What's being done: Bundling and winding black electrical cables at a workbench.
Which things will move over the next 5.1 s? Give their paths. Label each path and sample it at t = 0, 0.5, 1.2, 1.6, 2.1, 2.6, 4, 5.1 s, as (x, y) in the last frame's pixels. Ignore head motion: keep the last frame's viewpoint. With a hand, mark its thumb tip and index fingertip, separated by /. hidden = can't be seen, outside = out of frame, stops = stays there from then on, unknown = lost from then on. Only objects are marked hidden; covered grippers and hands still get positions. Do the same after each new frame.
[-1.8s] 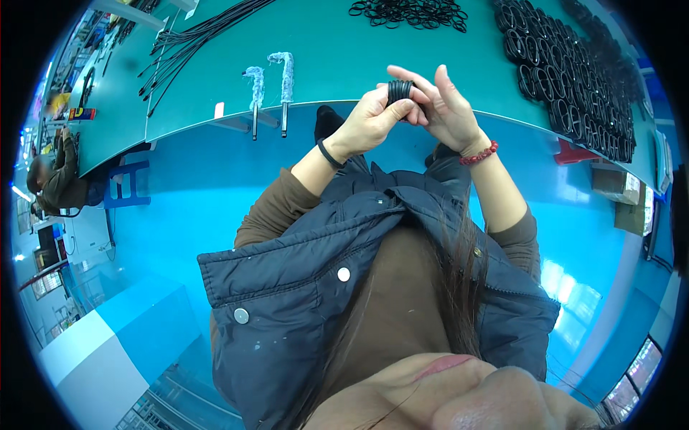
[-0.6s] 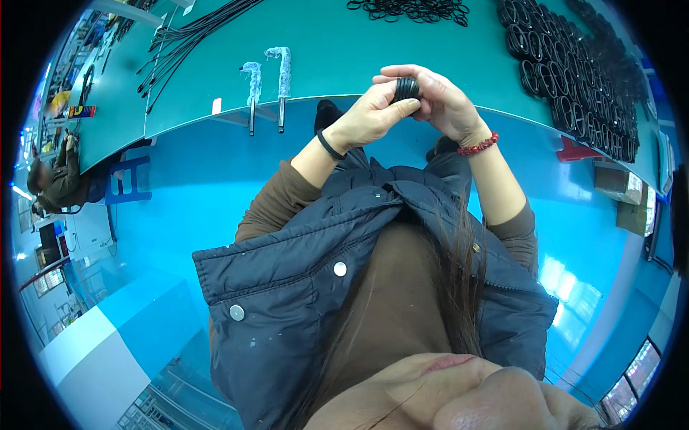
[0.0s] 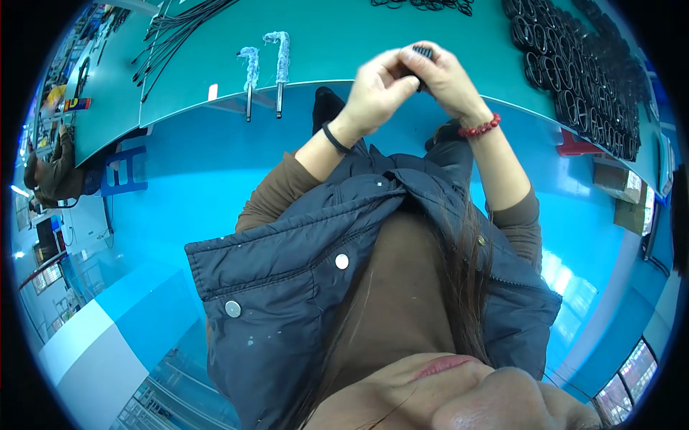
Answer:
black electrical cable: (422, 62) (420, 60) (418, 68) (399, 57) (362, 26) (363, 8) (399, 34) (389, 43)
black rubber band: hidden hidden hidden hidden hidden (432, 7) (409, 73) (411, 63)
left hand: (411, 74)/(419, 59) (420, 80)/(433, 83) (421, 93)/(429, 96) (406, 75)/(412, 84) (373, 34)/(383, 44) (376, 17)/(387, 25) (403, 38)/(409, 50) (391, 43)/(399, 53)
right hand: (408, 53)/(400, 55) (404, 56)/(395, 55) (404, 72)/(393, 57) (404, 43)/(391, 35) (426, 9)/(427, 10) (429, 13)/(427, 14) (424, 78)/(406, 67) (447, 55)/(424, 48)

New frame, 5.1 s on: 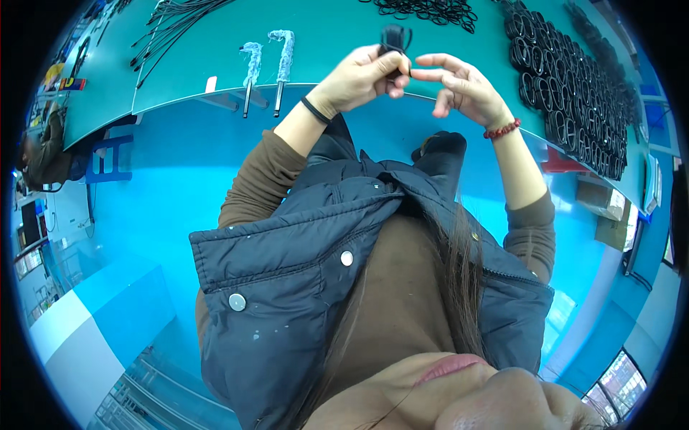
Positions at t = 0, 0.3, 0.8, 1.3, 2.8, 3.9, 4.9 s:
black electrical cable: (393, 52) (417, 70) (421, 69) (423, 61) (611, 165) hidden (612, 174)
left hand: (395, 52)/(402, 62) (426, 78)/(429, 88) (412, 76)/(417, 70) (418, 81)/(417, 72) (424, 80)/(429, 74) (184, 21)/outside unknown
right hand: (447, 68)/(425, 59) (427, 52)/(414, 40) (415, 51)/(407, 46) (429, 52)/(416, 45) (605, 156)/(609, 163) outside (607, 171)/(608, 176)

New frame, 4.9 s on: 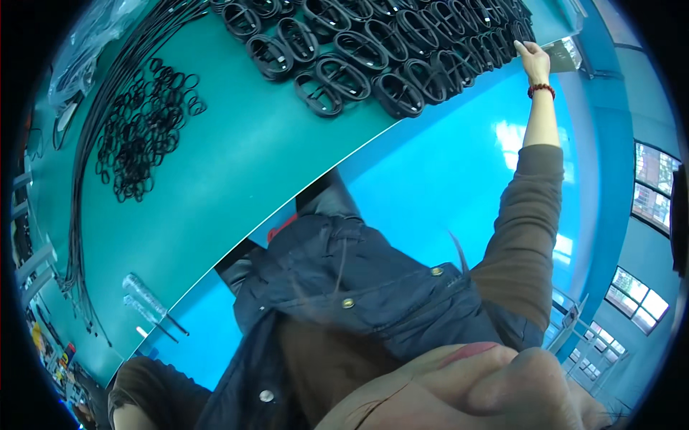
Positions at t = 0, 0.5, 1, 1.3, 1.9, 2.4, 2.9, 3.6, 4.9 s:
black electrical cable: (521, 39) (521, 38) (525, 21) (437, 67) (426, 88) (426, 79) (526, 48) (513, 11) hidden
right hand: (513, 41)/(517, 43) (517, 43)/(521, 45) (534, 39)/(522, 33) (462, 88)/(446, 75) (423, 121)/(425, 94) (415, 113)/(426, 90) (520, 44)/(524, 43) (500, 16)/(503, 11) unknown

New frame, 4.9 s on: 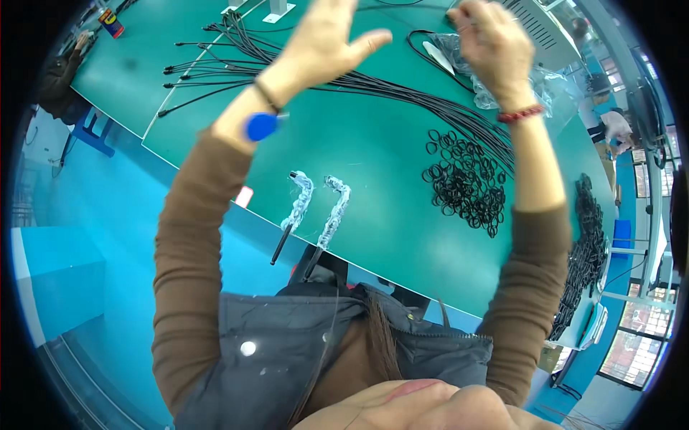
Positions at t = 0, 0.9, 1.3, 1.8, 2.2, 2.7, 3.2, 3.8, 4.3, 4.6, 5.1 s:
black electrical cable: hidden (537, 260) (463, 359) (426, 321) (436, 320) (417, 306) (412, 266) (414, 306) (399, 266) (404, 311) (406, 262)
left hand: (363, 29)/outside (475, 306)/(449, 313) (452, 400)/(435, 407) (465, 307)/(477, 290) (442, 342)/(445, 347) (438, 304)/(445, 284) (433, 250)/(454, 245) (434, 321)/(444, 319) (412, 261)/(424, 238) (422, 324)/(430, 316) (425, 268)/(438, 251)
right hand: (461, 16)/(471, 16) (478, 322)/(513, 297) (464, 329)/(485, 318) (420, 342)/(424, 337) (446, 305)/(440, 305) (436, 325)/(436, 321) (405, 316)/(401, 309) (441, 282)/(435, 278) (431, 326)/(433, 319) (447, 272)/(445, 269) (415, 317)/(417, 311)

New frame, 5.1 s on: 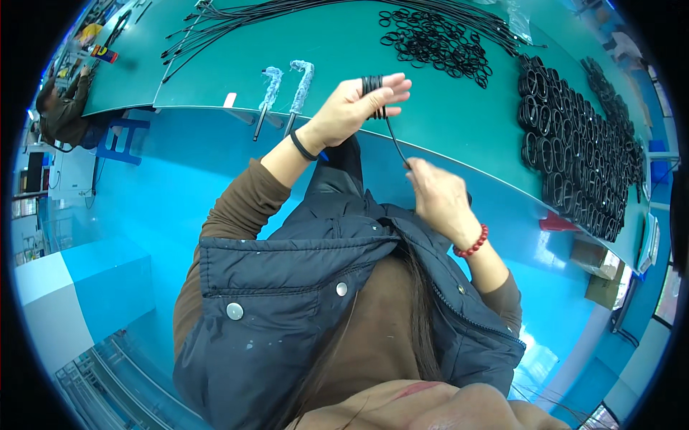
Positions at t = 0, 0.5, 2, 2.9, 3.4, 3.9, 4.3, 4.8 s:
black electrical cable: (374, 97) (399, 129) (413, 134) (369, 68) (387, 75) (393, 100) (418, 114) (413, 109)
black rubber band: hidden hidden hidden (406, 87) (409, 106) (438, 106) (413, 124) hidden
left hand: (388, 90)/(405, 82) (411, 138)/(423, 146) (410, 158)/(412, 168) (379, 84)/(384, 94) (388, 78)/(396, 90) (398, 113)/(397, 125) (409, 129)/(407, 139) (415, 125)/(412, 137)
right hand: (414, 173)/(413, 163) (417, 123)/(401, 112) (395, 134)/(393, 126) (412, 88)/(410, 92) (421, 108)/(415, 110) (438, 122)/(428, 87) (425, 127)/(409, 101) (426, 112)/(416, 99)

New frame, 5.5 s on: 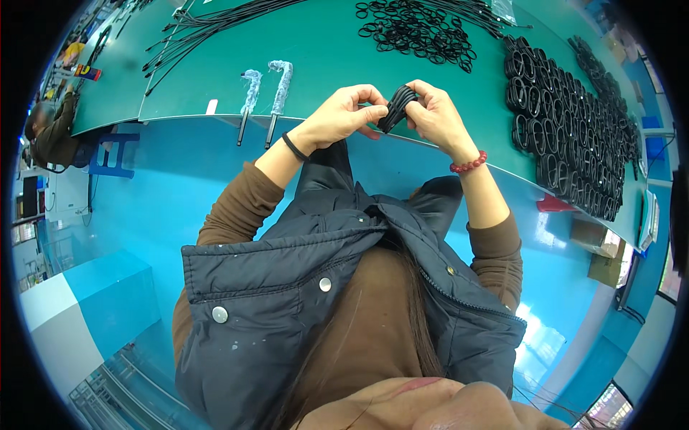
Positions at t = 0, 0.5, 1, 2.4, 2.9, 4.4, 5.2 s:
black electrical cable: (396, 109) (403, 108) (402, 107) (607, 194) (599, 196) hidden hidden
left hand: (385, 107)/(386, 109) (395, 125)/(393, 115) (399, 129)/(399, 109) (390, 116)/(395, 105) (327, 47)/(327, 39) outside (386, 206)/(391, 242)
right hand: (410, 105)/(397, 98) (416, 105)/(401, 98) (416, 104)/(404, 97) (600, 192)/(611, 197) (595, 194)/(602, 195) unknown

